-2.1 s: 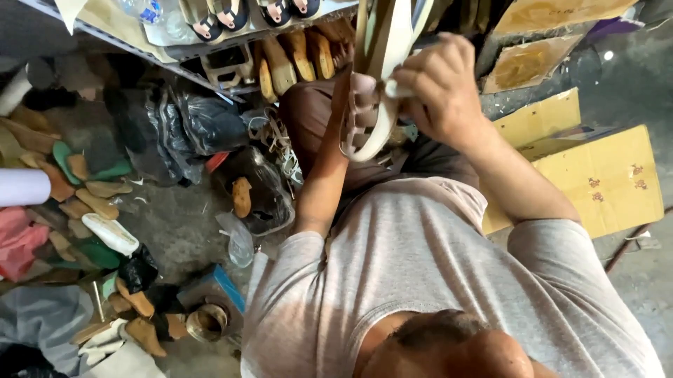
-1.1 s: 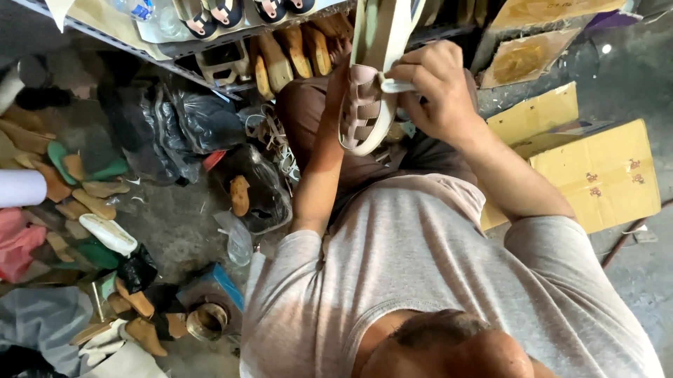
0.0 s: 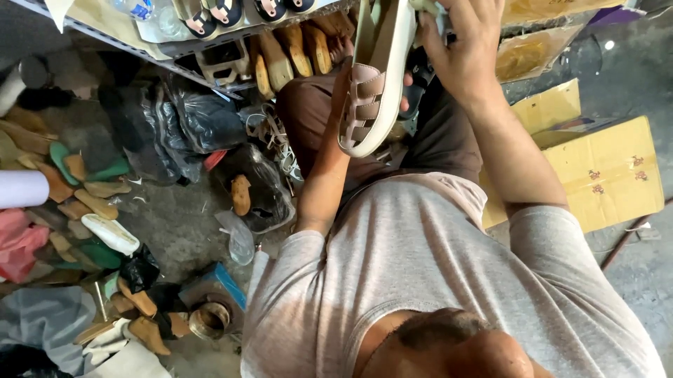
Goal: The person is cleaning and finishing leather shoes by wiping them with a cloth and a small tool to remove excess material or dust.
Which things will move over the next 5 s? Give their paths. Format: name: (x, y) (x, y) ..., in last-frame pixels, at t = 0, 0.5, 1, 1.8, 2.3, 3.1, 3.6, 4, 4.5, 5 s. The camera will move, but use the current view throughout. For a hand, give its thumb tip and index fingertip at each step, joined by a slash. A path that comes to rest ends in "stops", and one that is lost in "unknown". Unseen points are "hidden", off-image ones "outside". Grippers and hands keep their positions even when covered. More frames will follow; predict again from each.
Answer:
cream and pink strappy sandal with navy heel: (376, 61) (371, 60) (367, 49) (369, 52) (376, 48) (383, 41) (367, 23) (369, 20) (363, 32) (372, 45)
small pale green cloth: (426, 8) (409, 13) (402, 47) (393, 92) (407, 77) (451, 72) (451, 57) (428, 39) (460, 24) (435, 24)
left hand: (348, 42)/(406, 66) (349, 42)/(374, 71) (344, 48)/(392, 70) (345, 35)/(401, 57) (346, 43)/(394, 59) (347, 33)/(356, 7) (364, 48)/(358, 19) (374, 51)/(353, 20) (377, 59)/(349, 21) (376, 76)/(354, 34)
right hand: (430, 11)/outside (408, 38)/(397, 37) (388, 83)/(384, 75) (402, 79)/(388, 71) (409, 72)/(393, 59) (460, 52)/(451, 42) (454, 47)/(451, 31) (435, 39)/(426, 26) (469, 21)/(468, 8) (438, 39)/(438, 27)

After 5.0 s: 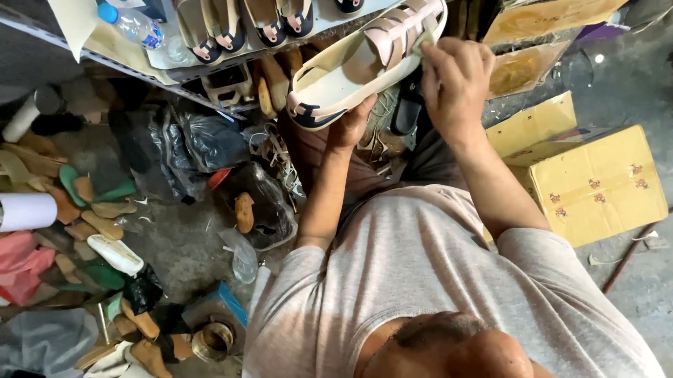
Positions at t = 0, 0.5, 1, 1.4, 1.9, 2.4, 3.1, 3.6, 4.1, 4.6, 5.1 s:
cream and pink strappy sandal with navy heel: (366, 65) (356, 67) (360, 71) (357, 75) (352, 67) (349, 65) (351, 64) (350, 56) (398, 120) (396, 165) (402, 158)
small pale green cloth: (423, 44) (429, 44) (422, 64) (419, 69) (451, 38) (424, 65) (439, 51) (449, 42) (439, 61) (414, 109) (415, 108)
left hand: (371, 93)/(349, 55) (362, 94)/(342, 58) (367, 97)/(349, 56) (368, 98)/(347, 59) (361, 94)/(339, 55) (357, 93)/(333, 54) (363, 92)/(345, 57) (359, 85)/(339, 52) (411, 141)/(390, 111) (341, 185)/(360, 168) (376, 143)/(401, 125)
right hand: (426, 58)/(425, 46) (424, 49)/(430, 47) (418, 47)/(424, 44) (421, 51)/(422, 47) (443, 45)/(437, 43) (416, 53)/(412, 50) (389, 52)/(390, 46) outside/(482, 31) (440, 39)/(453, 39) (409, 80)/(423, 86) (411, 72)/(417, 79)

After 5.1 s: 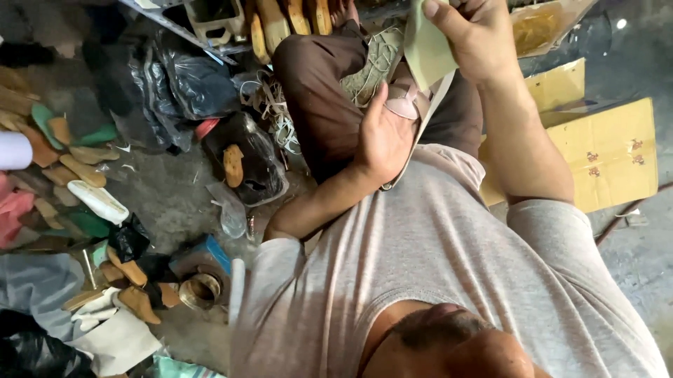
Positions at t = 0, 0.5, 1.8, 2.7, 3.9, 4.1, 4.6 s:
cream and pink strappy sandal with navy heel: (408, 105) outside outside outside outside outside (375, 5)
small pale green cloth: (428, 47) (434, 22) outside outside outside outside outside
left hand: (381, 85)/(410, 66) (336, 26)/(399, 3) (314, 10)/outside (320, 34)/outside (311, 38)/outside (293, 31)/outside (319, 38)/outside
right hand: (429, 1)/(434, 10) (447, 10)/(452, 6) outside outside outside outside outside

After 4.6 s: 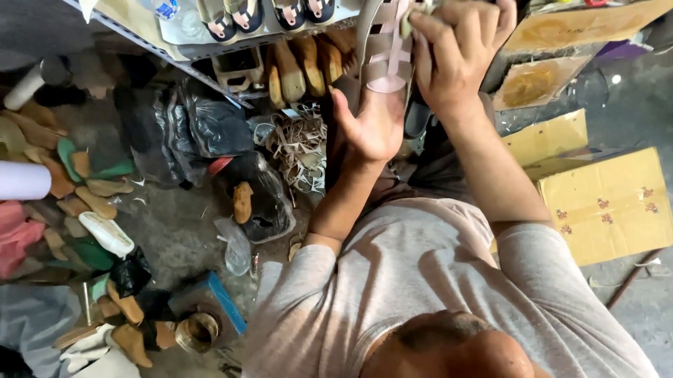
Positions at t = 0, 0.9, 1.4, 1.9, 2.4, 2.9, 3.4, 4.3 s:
cream and pink strappy sandal with navy heel: (385, 61) (386, 54) (378, 57) (376, 49) (386, 54) (387, 54) (388, 29) (376, 54)
small pale green cloth: (414, 19) (419, 12) (409, 23) (388, 54) (427, 27) (400, 43) (375, 60) (393, 43)
left hand: (333, 87)/(394, 39) (360, 80)/(400, 39) (370, 75)/(401, 36) (361, 79)/(395, 53) (323, 67)/(396, 17) (327, 68)/(399, 22) (327, 69)/(390, 28) (310, 71)/(383, 25)
right hand: (424, 25)/(419, 19) (411, 25)/(412, 21) (413, 35)/(409, 28) (392, 63)/(390, 55) (440, 28)/(431, 24) (406, 47)/(402, 38) (392, 66)/(385, 59) (402, 46)/(395, 40)

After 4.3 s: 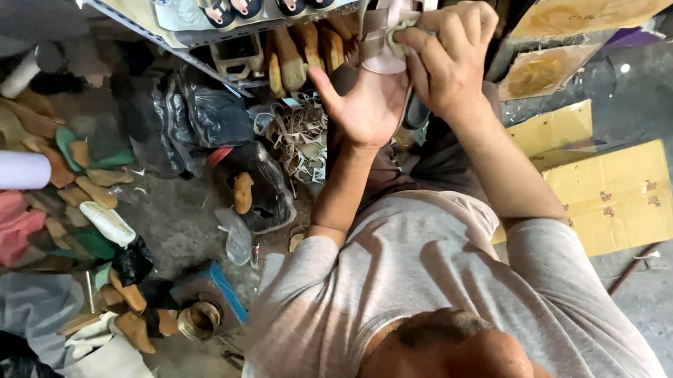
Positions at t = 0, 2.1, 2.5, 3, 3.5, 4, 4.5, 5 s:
cream and pink strappy sandal with navy heel: (381, 47) (394, 48) (393, 46) (359, 58) (353, 52) (363, 46) (395, 37) (384, 28)
small pale green cloth: (400, 38) hidden outside (433, 1) (373, 62) outside outside outside
left hand: (312, 65)/(388, 17) (297, 57)/(394, 14) (327, 82)/(392, 39) (417, 108)/(406, 42) (414, 84)/(405, 41) (419, 88)/(420, 63) (361, 74)/(389, 17) (299, 27)/outside

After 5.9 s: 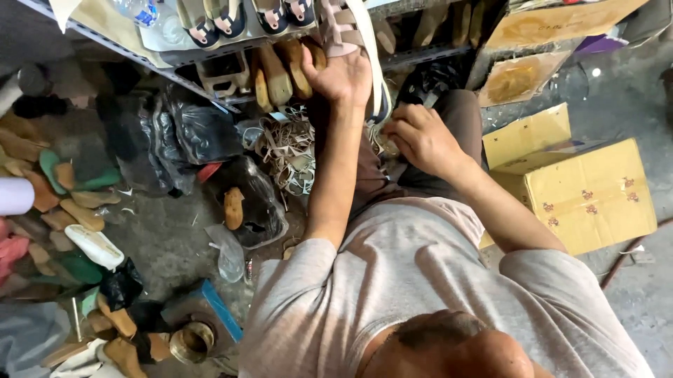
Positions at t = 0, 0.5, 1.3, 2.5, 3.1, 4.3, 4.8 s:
cream and pink strappy sandal with navy heel: (352, 31) (398, 15) outside outside stops
left hand: (305, 45)/(328, 21) (363, 24)/(383, 5) (362, 98)/(351, 80) (371, 103)/(361, 87) (370, 103)/(360, 88) (352, 36)/(350, 35) unknown
right hand: (391, 132)/(387, 131) (411, 124)/(407, 114) outside/(417, 0) outside/(367, 1) (360, 1)/(363, 5) (364, 28)/(357, 28) (353, 43)/(354, 43)

